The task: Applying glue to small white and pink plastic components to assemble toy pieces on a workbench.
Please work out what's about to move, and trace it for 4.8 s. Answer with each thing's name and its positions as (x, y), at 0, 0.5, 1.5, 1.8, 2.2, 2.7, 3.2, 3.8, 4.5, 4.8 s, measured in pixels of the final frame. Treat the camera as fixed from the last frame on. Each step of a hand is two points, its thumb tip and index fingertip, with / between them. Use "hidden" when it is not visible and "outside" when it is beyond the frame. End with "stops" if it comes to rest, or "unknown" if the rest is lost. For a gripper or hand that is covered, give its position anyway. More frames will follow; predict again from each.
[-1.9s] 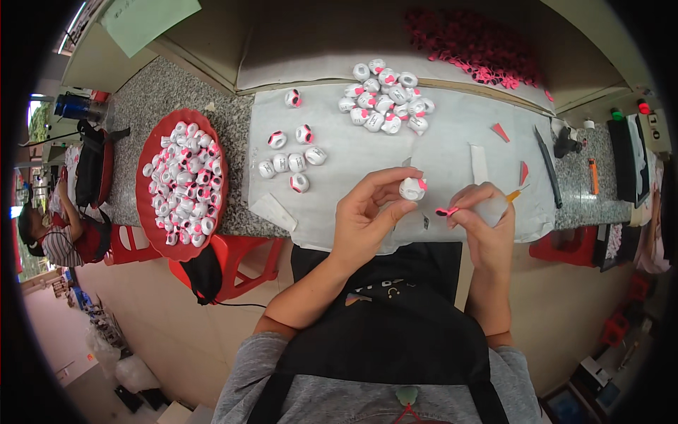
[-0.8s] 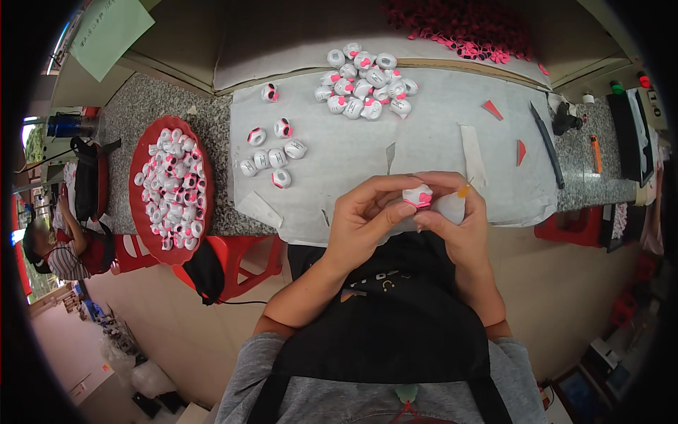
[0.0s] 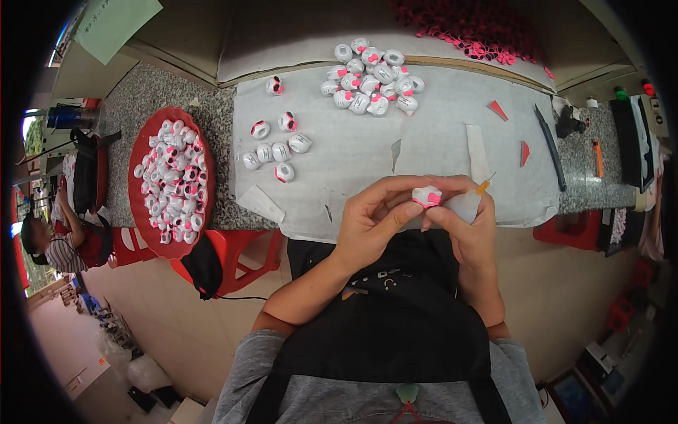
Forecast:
translucent glue bottle with orange nozzle: (464, 205) (463, 202) (492, 205) (488, 205) (489, 204) (519, 202) (471, 255) (466, 256) stops
white toy cat head with pink bow: (427, 196) (427, 194) (312, 141) (303, 132) stops
white toy cat head with pink bow: (329, 87) (329, 87) (329, 87) (329, 87) (321, 90) (404, 176) (400, 185) (404, 187) (406, 190) (407, 192)
left hand: (418, 209)/(426, 184) (419, 208)/(424, 180) (313, 150)/(317, 134) (311, 107)/(314, 87) (316, 102)/(319, 85) (404, 194)/(407, 166) (400, 204)/(394, 162) (402, 207)/(399, 168) (404, 210)/(401, 171) (405, 212)/(405, 174)
right hand: (430, 213)/(432, 186) (432, 210)/(431, 183) (462, 204)/(465, 167) (462, 208)/(469, 167) (487, 215)/(490, 182) (518, 214)/(528, 190) (442, 275)/(491, 249) (435, 271)/(483, 249) (445, 267)/(489, 250) (436, 275)/(479, 254)

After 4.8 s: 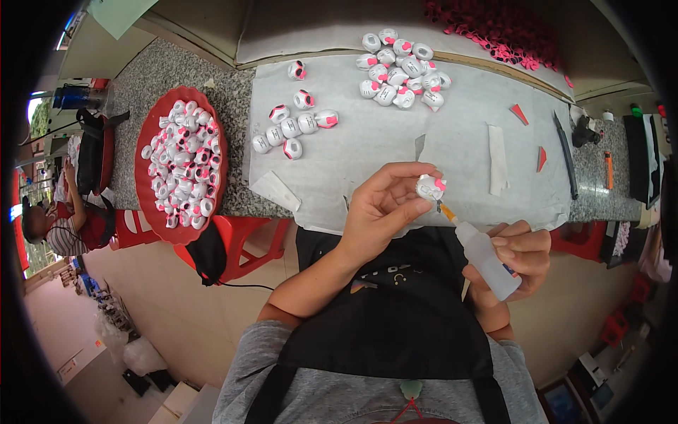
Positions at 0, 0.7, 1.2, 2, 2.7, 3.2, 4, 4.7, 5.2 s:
translucent glue bottle with orange nozzle: (485, 259) (482, 253) (508, 126) (462, 0) (493, 197) (482, 191) (473, 206) (471, 201) (479, 201)
white toy cat head with pink bow: (430, 188) (428, 187) (360, 151) (368, 155) (418, 171) (430, 179) (436, 201) (434, 191) (439, 193)
tiny pink toy sunglasses: hidden hidden hidden hidden (445, 194) (431, 188) (437, 208) hidden hidden
left hand: (427, 208)/(429, 170) (425, 205)/(431, 174) (369, 171)/(357, 134) (375, 176)/(363, 138) (415, 188)/(413, 155) (420, 194)/(429, 166) (425, 209)/(432, 187) (423, 204)/(430, 177) (431, 207)/(440, 180)
right hand: (456, 273)/(500, 255) (451, 267)/(496, 248) (494, 134)/(508, 114) (447, 11)/outside (455, 200)/(463, 193) (444, 192)/(450, 187) (433, 212)/(438, 186) (436, 205)/(436, 178) (443, 204)/(446, 181)

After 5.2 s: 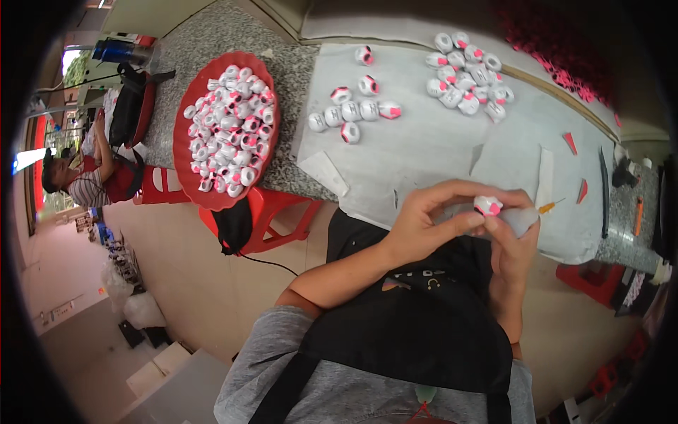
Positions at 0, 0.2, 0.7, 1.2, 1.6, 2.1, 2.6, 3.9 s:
translucent glue bottle with orange nozzle: (519, 219) (511, 218) (536, 223) (532, 228) (536, 227) (560, 243) (590, 259) (584, 224)
white toy cat head with pink bow: (487, 205) (477, 207) (341, 79) hidden hidden hidden (352, 87) (352, 87)
white toy cat head with pink bow: (443, 42) (443, 42) (443, 42) (443, 42) (443, 42) (443, 42) (443, 42) (463, 176)
white toy cat head with pink sunglasses: (364, 55) (364, 55) (364, 55) (351, 65) (352, 66) stops
left hand: (475, 217)/(487, 193) (470, 216)/(482, 194) (351, 85)/(340, 77) (360, 65)/(357, 56) (361, 53)/(358, 51) (410, 90)/(412, 85) (511, 203)/(515, 192) (454, 184)/(465, 157)
right hand: (486, 216)/(492, 194) (478, 218)/(484, 194) (507, 215)/(514, 191) (507, 220)/(511, 199) (509, 219)/(513, 199) (540, 232)/(545, 212) (578, 245)/(586, 225) (581, 234)/(597, 212)

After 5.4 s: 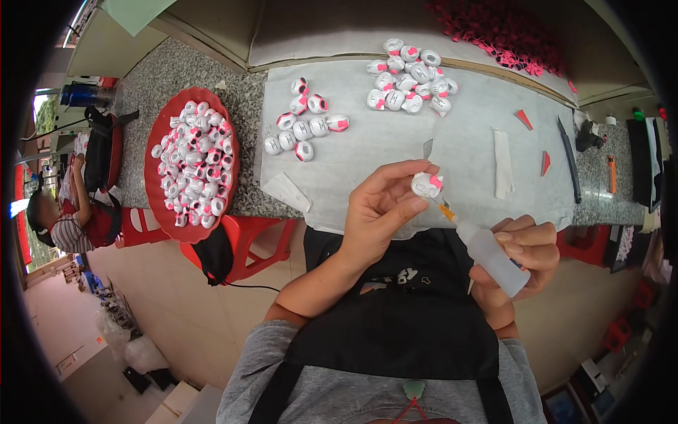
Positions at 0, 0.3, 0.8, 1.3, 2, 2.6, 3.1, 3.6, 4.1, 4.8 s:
translucent glue bottle with orange nozzle: (490, 257) (493, 256) (493, 255) (494, 257) (491, 253) (508, 52) (514, 56) (484, 180) (522, 205) (495, 208)
white toy cat head with pink bow: (427, 184) (426, 184) (431, 186) (431, 189) (432, 189) (365, 158) (381, 163) (431, 184) (436, 190) (446, 195)
tiny pink toy sunglasses: hidden hidden hidden hidden hidden hidden (479, 49) (446, 175) (478, 196) (444, 201)
left hand: (424, 205)/(421, 162) (423, 205)/(420, 163) (428, 206)/(427, 164) (430, 208)/(429, 168) (430, 208)/(433, 175) (365, 176)/(352, 137) (382, 183)/(375, 143) (428, 203)/(426, 161) (432, 209)/(432, 170) (438, 209)/(445, 184)
right hand: (459, 276)/(507, 251) (463, 273)/(510, 251) (463, 271)/(511, 250) (465, 272)/(510, 251) (458, 269)/(503, 248) (492, 61)/(494, 42) (483, 59)/(482, 54) (450, 177)/(455, 170) (487, 198)/(491, 192) (457, 205)/(464, 198)

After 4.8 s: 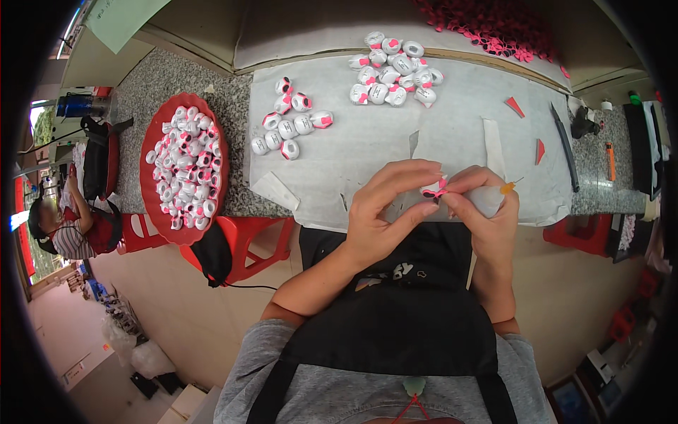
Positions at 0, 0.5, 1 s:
right hand: (446, 198)/(453, 190) (435, 207)/(440, 173) (439, 210)/(445, 185)

